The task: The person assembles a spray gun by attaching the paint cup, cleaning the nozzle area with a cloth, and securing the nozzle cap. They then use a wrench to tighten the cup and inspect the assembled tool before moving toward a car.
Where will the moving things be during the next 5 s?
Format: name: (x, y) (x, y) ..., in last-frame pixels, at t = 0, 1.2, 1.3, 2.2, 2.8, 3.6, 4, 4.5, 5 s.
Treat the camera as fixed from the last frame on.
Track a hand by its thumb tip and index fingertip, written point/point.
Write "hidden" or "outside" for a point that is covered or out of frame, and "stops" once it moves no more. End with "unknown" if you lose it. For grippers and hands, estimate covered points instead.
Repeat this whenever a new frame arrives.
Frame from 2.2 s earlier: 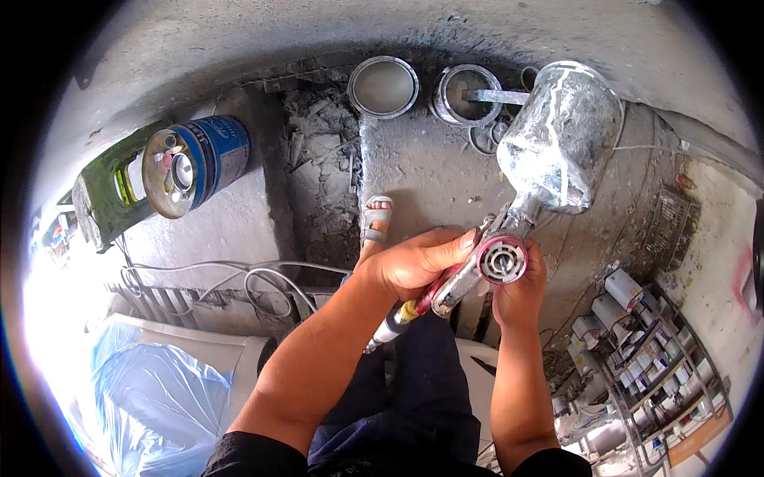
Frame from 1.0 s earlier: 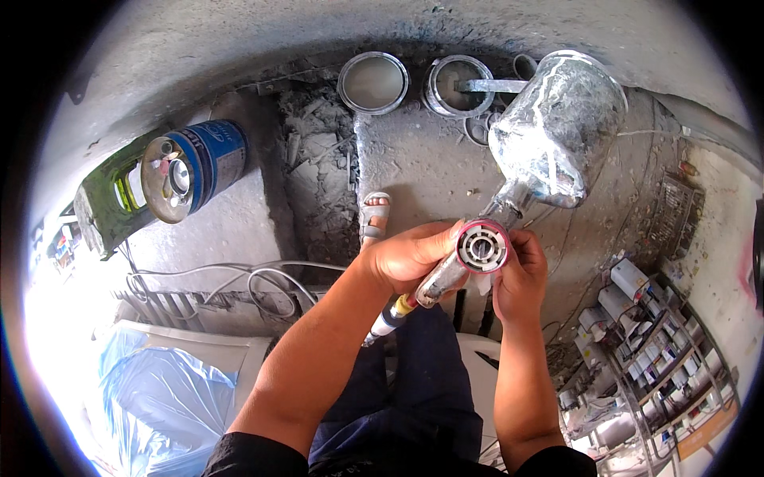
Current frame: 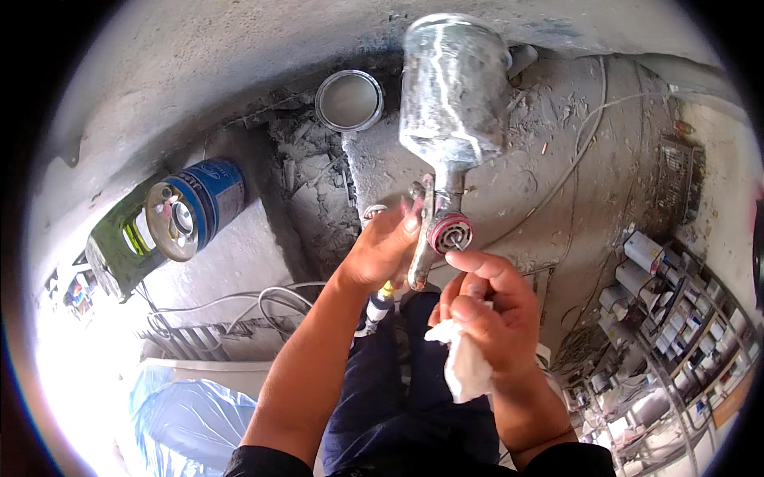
red spray gun with metal paint cup: (449, 185) (441, 193) (447, 196) (383, 158) (350, 179) (341, 185) (360, 181) (369, 164) (458, 185)
white wiping cloth: (463, 360) (452, 390) (454, 383) (520, 303) (500, 289) (503, 314) (496, 308) (494, 304) (479, 303)
left hand: (414, 214)/(438, 228) (424, 224)/(415, 210) (426, 224)/(417, 210) (370, 205)/(379, 203) (354, 237)/(367, 208) (330, 254)/(367, 217) (336, 248)/(387, 233) (346, 224)/(391, 209) (413, 224)/(417, 249)
right hand: (455, 301)/(456, 254) (480, 318)/(490, 300) (479, 318)/(491, 304) (532, 263)/(544, 253) (505, 266)/(520, 249) (507, 282)/(515, 262) (501, 262)/(497, 250) (497, 251)/(489, 240) (492, 254)/(501, 242)

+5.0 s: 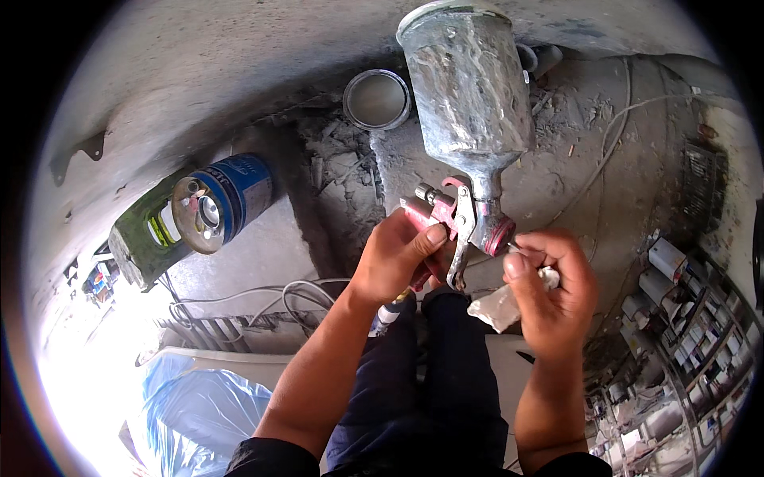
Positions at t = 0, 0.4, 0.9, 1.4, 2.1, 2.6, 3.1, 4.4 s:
red spray gun with metal paint cup: (483, 185) (489, 188) (459, 169) (292, 243) (206, 367) (199, 335) (197, 335) (169, 330)
white wiping cloth: (501, 304) (495, 295) (538, 307) (493, 301) (393, 301) (228, 253) (208, 236) (208, 236)
round metal air cap: (193, 186) (193, 186) (193, 186) (193, 186) (193, 186) (193, 186) (194, 188) (82, 337)
left hand: (439, 222)/(442, 247) (447, 225)/(446, 246) (422, 216)/(424, 234) (293, 292)/(298, 293) (222, 386)/(227, 384) (204, 349)/(209, 348) (200, 346)/(204, 345) (178, 348)/(183, 347)
right hand: (515, 255)/(524, 243) (520, 249)/(525, 242) (570, 255)/(560, 272) (495, 303)/(481, 285) (342, 299)/(338, 293) (199, 254)/(207, 249) (200, 190)/(208, 185) (82, 325)/(85, 317)

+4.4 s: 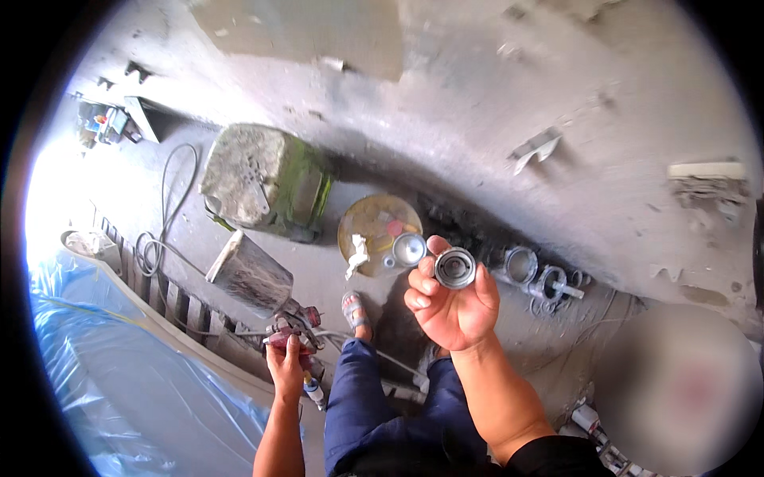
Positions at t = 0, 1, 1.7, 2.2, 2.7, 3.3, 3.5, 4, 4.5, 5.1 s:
red spray gun with metal paint cup: (286, 308) (259, 346) (260, 390) (270, 378) (268, 382) (263, 386) (275, 387) (328, 377) (347, 390) (339, 378)
round metal air cap: (455, 268) hidden hidden hidden hidden hidden outside (582, 474) outside (520, 397)
left hand: (290, 336)/(291, 339) (283, 382)/(281, 380) (288, 418)/(286, 411) (297, 409)/(297, 404) (293, 412)/(297, 409) (289, 428)/(291, 416) (297, 435)/(295, 414) (326, 428)/(325, 408) (356, 440)/(352, 419) (342, 432)/(337, 409)

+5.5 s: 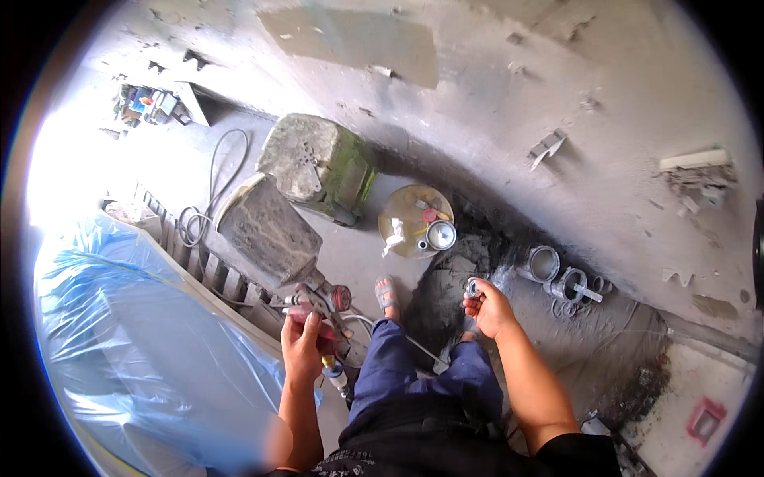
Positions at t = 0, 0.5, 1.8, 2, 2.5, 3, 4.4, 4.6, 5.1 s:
red spray gun with metal paint cup: (312, 279) (309, 286) (293, 290) (285, 289) (286, 279) (293, 276) (301, 339) (305, 351) (297, 369)
round metal air cap: (473, 290) (429, 228) hidden hidden hidden hidden hidden hidden hidden
small metal fluid nozzle: hidden (314, 159) (313, 158) (310, 157) (268, 167) (276, 193) outside outside outside
left hand: (312, 313)/(315, 314) (310, 303)/(321, 309) (293, 305)/(304, 309) (285, 302)/(297, 307) (287, 298)/(298, 305) (294, 310)/(310, 320) (299, 391)/(322, 391) (302, 399)/(324, 399) (299, 418)/(320, 411)
right hand: (480, 279)/(473, 284) (421, 231)/(432, 225) (327, 164)/(327, 156) (320, 162)/(320, 153) (294, 184)/(290, 167) (360, 215)/(339, 178) outside outside outside/(389, 474)

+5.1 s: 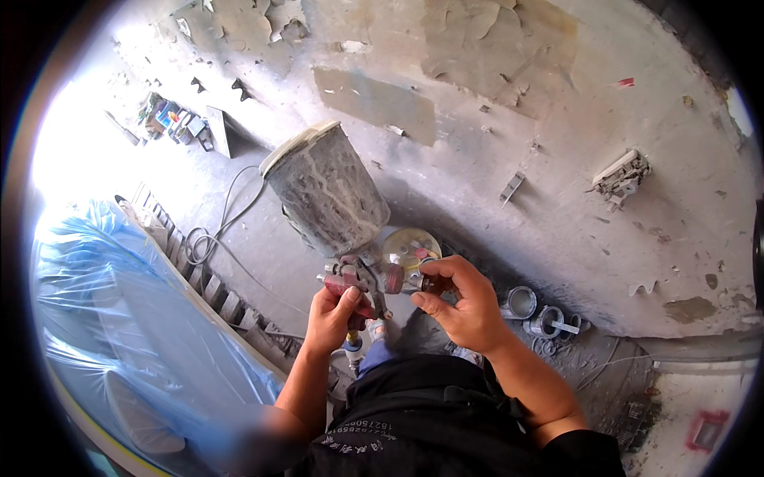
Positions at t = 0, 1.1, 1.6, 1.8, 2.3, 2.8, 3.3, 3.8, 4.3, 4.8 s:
red spray gun with metal paint cup: (362, 250) (363, 263) stops
small metal fluid nozzle: (420, 280) (395, 300) (391, 300) (392, 296) (394, 302) (392, 300) (392, 304) (389, 303) stops
left hand: (354, 288)/(362, 297) (348, 298)/(358, 308) stops
right hand: (418, 300)/(424, 272) (390, 312)/(404, 292) (386, 308)/(405, 300) (390, 309)/(407, 297) (390, 310)/(405, 295) (391, 316)/(404, 294) (392, 306)/(406, 298) (387, 314)/(404, 300) (387, 314)/(400, 303) (379, 317)/(400, 308)

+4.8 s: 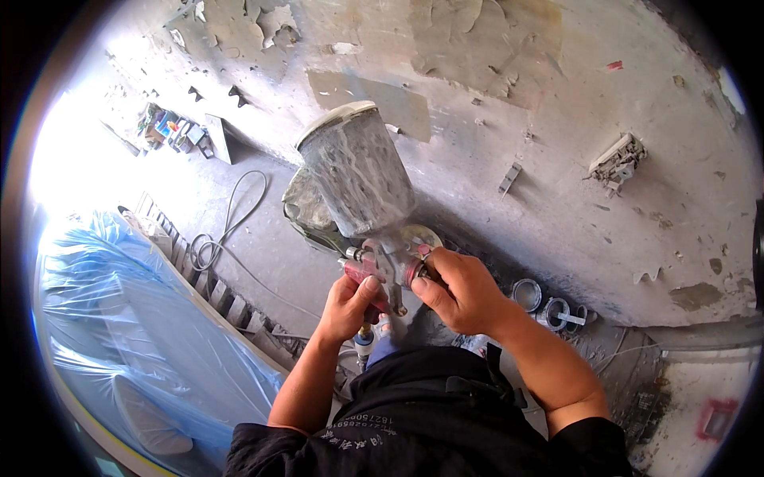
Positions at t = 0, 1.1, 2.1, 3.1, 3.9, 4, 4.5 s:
red spray gun with metal paint cup: (388, 241) (372, 265) (290, 260) (219, 244) (229, 164) (242, 161) (274, 151)
small metal fluid nozzle: (420, 272) (396, 282) hidden hidden (243, 181) (254, 181) (283, 185)
flat metal multi-hole wrench: hidden hidden (308, 169) (341, 209) (276, 155) (255, 160) (249, 157)
left hand: (371, 277)/(382, 287) (360, 292)/(366, 305) (288, 279)/(294, 288) (220, 255)/(227, 258) (218, 189)/(231, 206) (227, 185)/(242, 203) (256, 182)/(272, 191)
right hand: (417, 287)/(436, 278) (393, 292)/(413, 279) (304, 242)/(313, 257) (351, 232)/(363, 233) (292, 162)/(292, 166) (280, 168)/(285, 172) (277, 153)/(284, 154)

